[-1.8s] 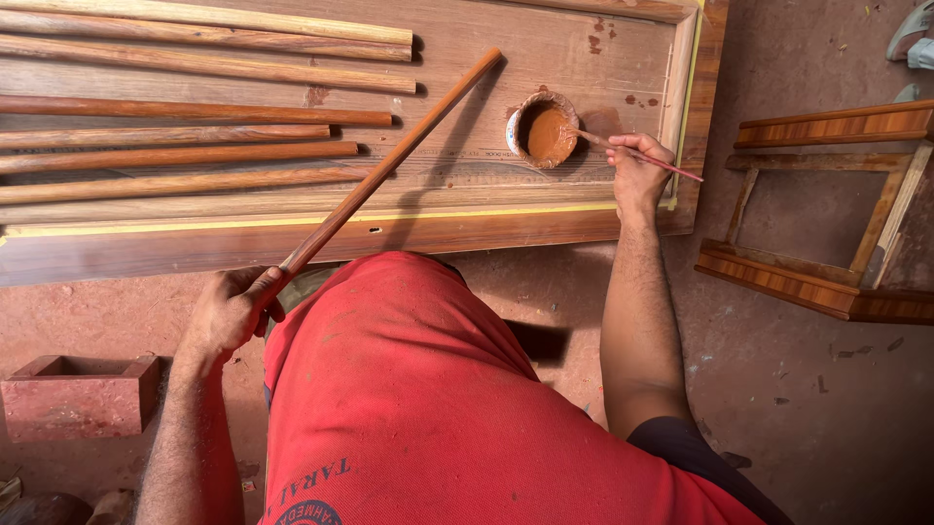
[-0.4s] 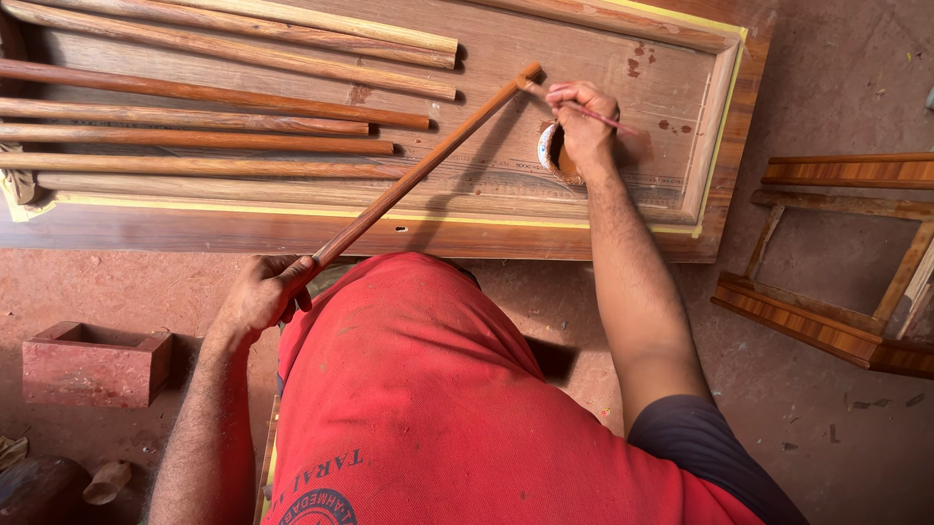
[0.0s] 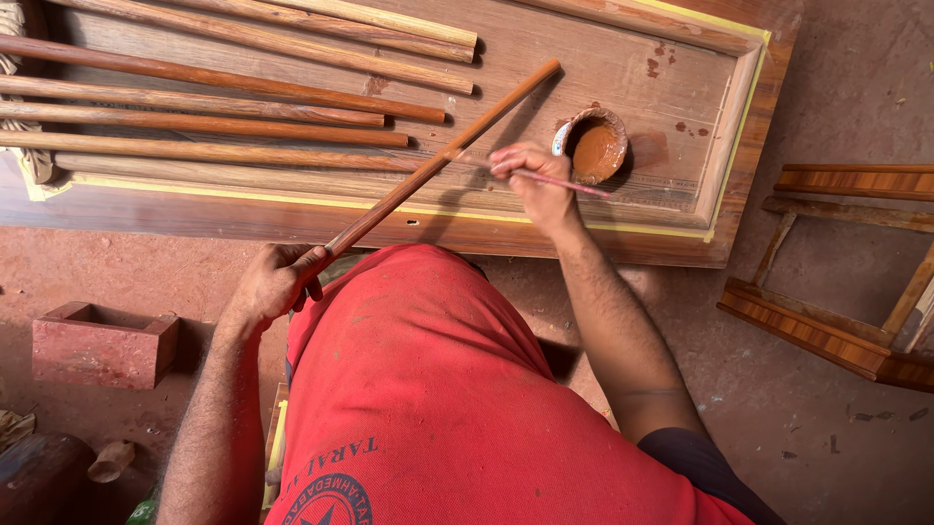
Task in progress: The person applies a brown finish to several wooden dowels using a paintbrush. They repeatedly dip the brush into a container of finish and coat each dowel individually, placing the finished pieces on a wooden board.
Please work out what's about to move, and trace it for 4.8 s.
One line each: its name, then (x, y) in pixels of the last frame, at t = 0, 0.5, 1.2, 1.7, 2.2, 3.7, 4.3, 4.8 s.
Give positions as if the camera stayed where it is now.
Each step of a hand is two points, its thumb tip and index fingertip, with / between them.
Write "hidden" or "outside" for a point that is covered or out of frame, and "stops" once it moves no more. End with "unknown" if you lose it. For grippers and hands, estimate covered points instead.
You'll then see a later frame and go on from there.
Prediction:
thin pink-handled paintbrush: (528, 174) (500, 212) (510, 201) (603, 83) (625, 177) (654, 168) (655, 169) (680, 190)
brown stained wooden dowel: (428, 169) (428, 174) (433, 174) (436, 170) (420, 158) outside (548, 67) (375, 215)
left hand: (326, 248)/(331, 269) (331, 246)/(335, 260) (338, 253)/(335, 250) (337, 260)/(332, 251) (302, 260)/(298, 232) (598, 52)/(613, 14) (535, 75)/(554, 62) (368, 219)/(370, 230)
right hand: (510, 172)/(501, 173) (486, 206)/(471, 207) (484, 203)/(471, 202) (592, 78)/(577, 73) (605, 166)/(606, 159) (641, 163)/(635, 156) (643, 164)/(639, 159) (664, 186)/(666, 177)

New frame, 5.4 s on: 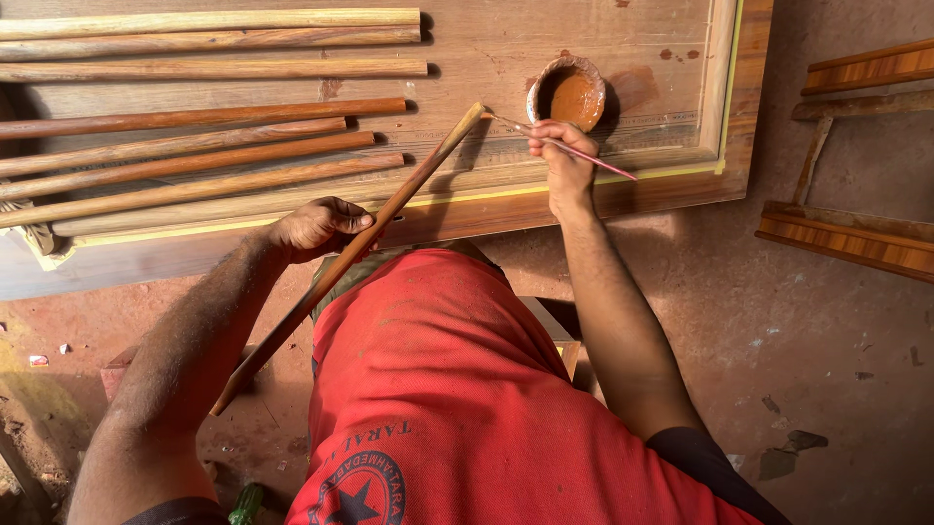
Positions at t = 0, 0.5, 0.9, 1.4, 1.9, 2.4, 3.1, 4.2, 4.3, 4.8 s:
thin pink-handled paintbrush: (559, 144) (536, 138) (530, 158) (521, 161) (524, 155) (532, 137) (585, 138) (597, 159) (596, 159) (521, 147)
brown stained wooden dowel: (365, 241) (358, 240) (357, 240) (361, 244) (359, 248) (359, 248) (337, 247) outside outside outside
left hand: (371, 216)/(379, 233) (369, 216)/(379, 234) (366, 214)/(380, 230) (381, 220)/(387, 238) (386, 232)/(378, 241) (387, 236)/(381, 232) (337, 247)/(353, 257) (15, 16)/outside (56, 46)/(82, 27) (155, 109)/(156, 85)
right hand: (544, 136)/(540, 131) (523, 138)/(514, 133) (511, 146)/(505, 146) (500, 164)/(491, 165) (503, 150)/(495, 151) (517, 132)/(507, 134) (568, 122)/(567, 115) (571, 131)/(570, 128) (569, 133)/(568, 128) (501, 136)/(488, 118)

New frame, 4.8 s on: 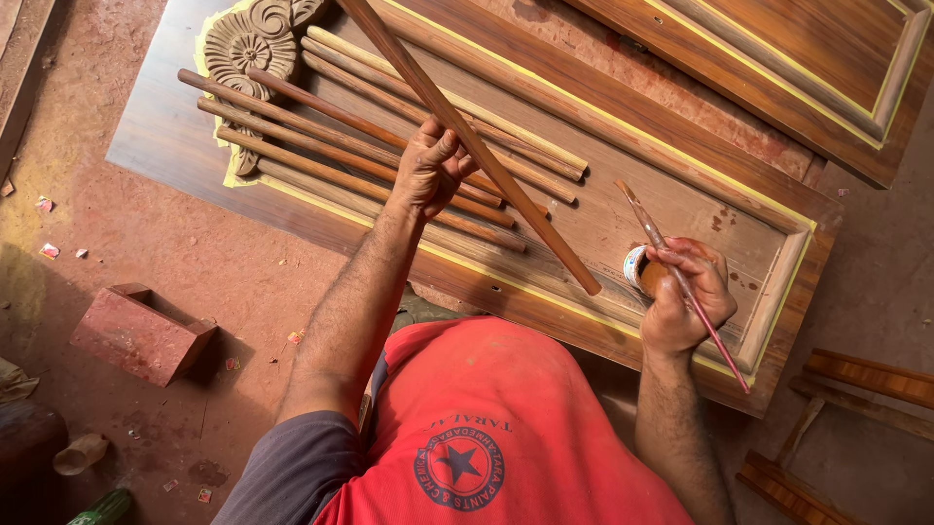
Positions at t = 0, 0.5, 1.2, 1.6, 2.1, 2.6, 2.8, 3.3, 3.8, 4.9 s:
thin pink-handled paintbrush: (682, 283) (663, 284) (618, 312) (606, 307) (593, 297) (597, 297) (595, 298) (593, 295) (537, 240) (705, 307)
brown stained wooden dowel: (460, 128) (438, 82) (428, 65) (445, 75) stops
light wooden dowel: (445, 133) (445, 133) (445, 133) (445, 133) (445, 133) (447, 130) (448, 130) (455, 136) (458, 139) (746, 212)
left hand: (455, 133)/(459, 119) (427, 83)/(433, 81) (422, 57)/(423, 62) (380, 96)/(380, 81) (367, 94)/(386, 91) (388, 93)/(386, 104) (372, 109)/(382, 104) (366, 102)/(383, 100) (376, 134)/(403, 120) (663, 246)/(653, 220)
right hand: (672, 270)/(668, 255) (652, 271)/(649, 250) (608, 298)/(610, 276) (599, 302)/(603, 275) (585, 288)/(589, 269) (589, 283)/(592, 268) (587, 284)/(592, 271) (587, 280)/(589, 268) (528, 230)/(527, 224) (700, 296)/(704, 290)

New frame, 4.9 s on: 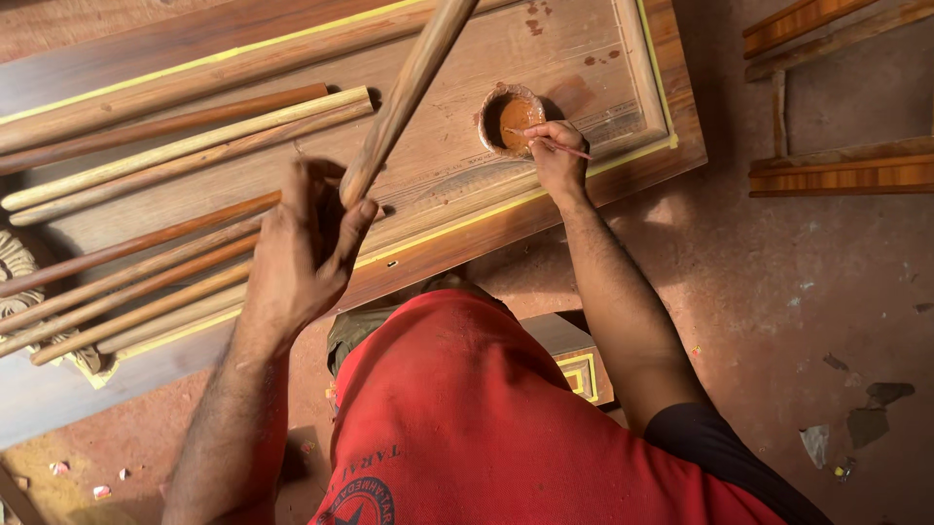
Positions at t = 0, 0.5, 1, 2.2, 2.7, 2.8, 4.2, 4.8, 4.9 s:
thin pink-handled paintbrush: (549, 143) (594, 139) (483, 169) (480, 136) (469, 146) (471, 138) (464, 142) (448, 192) (488, 156)
light wooden dowel: (406, 90) (349, 281) (341, 285) stops
left hand: (360, 203)/(334, 181) (351, 279)/(355, 278) (363, 272)/(354, 273) (348, 276)/(340, 251) (343, 279)/(343, 253) (343, 278)/(343, 251) (347, 277)/(344, 253) (357, 274)/(351, 261) (358, 273)/(354, 264)
right hand: (537, 135)/(534, 129) (585, 134)/(581, 127) (471, 170)/(460, 166) (459, 143)/(449, 145) (457, 158)/(444, 156) (457, 147)/(444, 148) (450, 150)/(437, 152) (443, 197)/(429, 199) (466, 164)/(455, 164)

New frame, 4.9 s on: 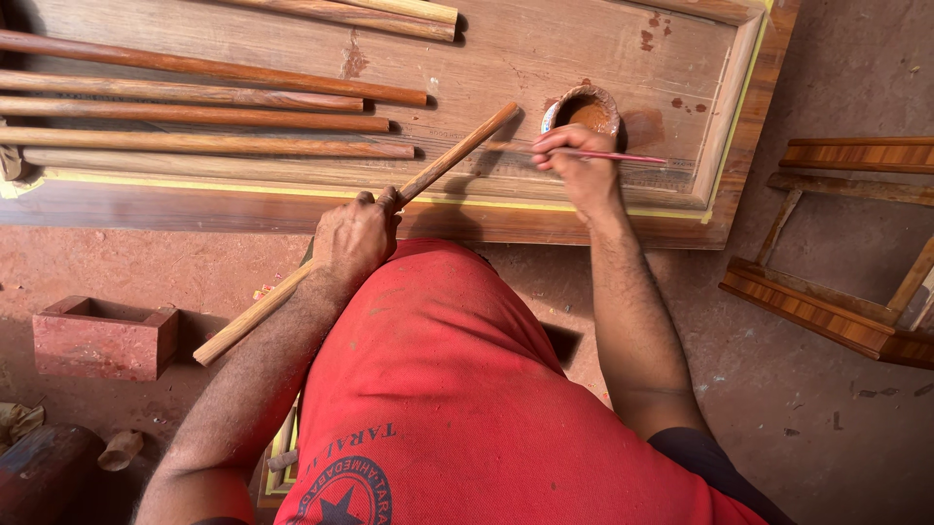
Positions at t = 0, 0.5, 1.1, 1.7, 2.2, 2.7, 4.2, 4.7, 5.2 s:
thin pink-handled paintbrush: (576, 153) (627, 144) (619, 142) (576, 119) (553, 142) (524, 166) (654, 139) (580, 122) (545, 119)
left hand: (396, 216)/(393, 204) (396, 214)/(384, 205) (399, 212)/(386, 210) (400, 209)/(386, 207) (399, 209)/(385, 208) (402, 209)/(387, 207) (390, 205)/(369, 212) (387, 200)/(375, 216) (388, 203)/(378, 213)
right hand: (550, 152)/(542, 147) (614, 137)/(610, 133) (598, 132)/(595, 126) (555, 111)/(546, 107) (536, 135)/(528, 133) (511, 163)/(498, 161) (631, 129)/(627, 124) (560, 115)/(555, 110) (534, 112)/(525, 110)

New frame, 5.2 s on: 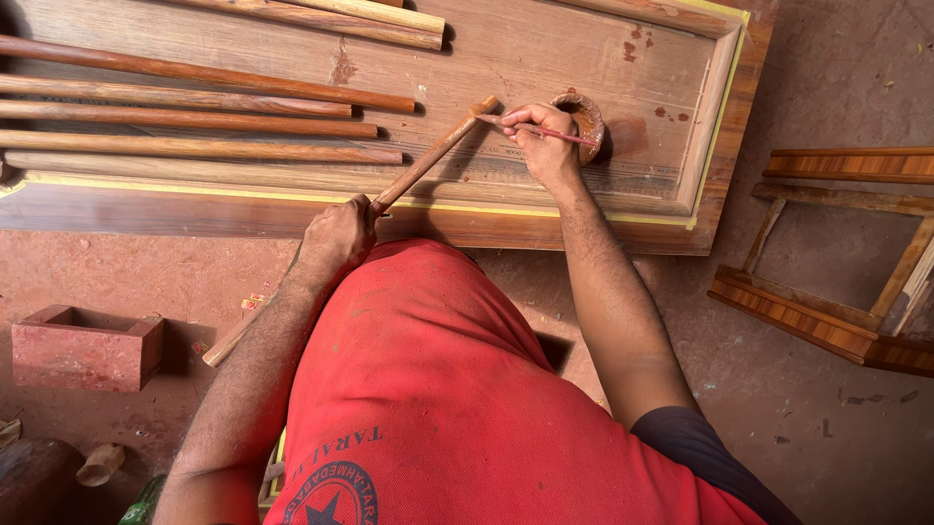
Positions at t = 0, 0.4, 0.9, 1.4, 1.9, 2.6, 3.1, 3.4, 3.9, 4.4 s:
thin pink-handled paintbrush: (531, 128) (543, 119) (579, 126) (663, 162) (544, 152) (496, 186) (491, 192) (503, 172) (527, 144) (610, 112)
light wooden dowel: (358, 225) (355, 224) (365, 226) (367, 225) (359, 224) (358, 226) (366, 223) (366, 224) (363, 224) (360, 192)
left hand: (376, 206)/(365, 217) (378, 206)/(364, 210) (379, 211)/(370, 230) (374, 200)/(375, 231) (379, 204)/(365, 214) (379, 209)/(367, 222) (379, 225)/(370, 223) (380, 232)/(372, 230) (377, 234)/(370, 226) (361, 233)/(359, 210)
right hand: (521, 122)/(513, 120) (528, 115)/(517, 111) (569, 116)/(564, 115) (651, 158)/(648, 148) (525, 145)/(517, 142) (478, 187)/(470, 183) (479, 190)/(468, 183) (486, 168)/(477, 168) (506, 136)/(500, 140) (590, 106)/(590, 101)

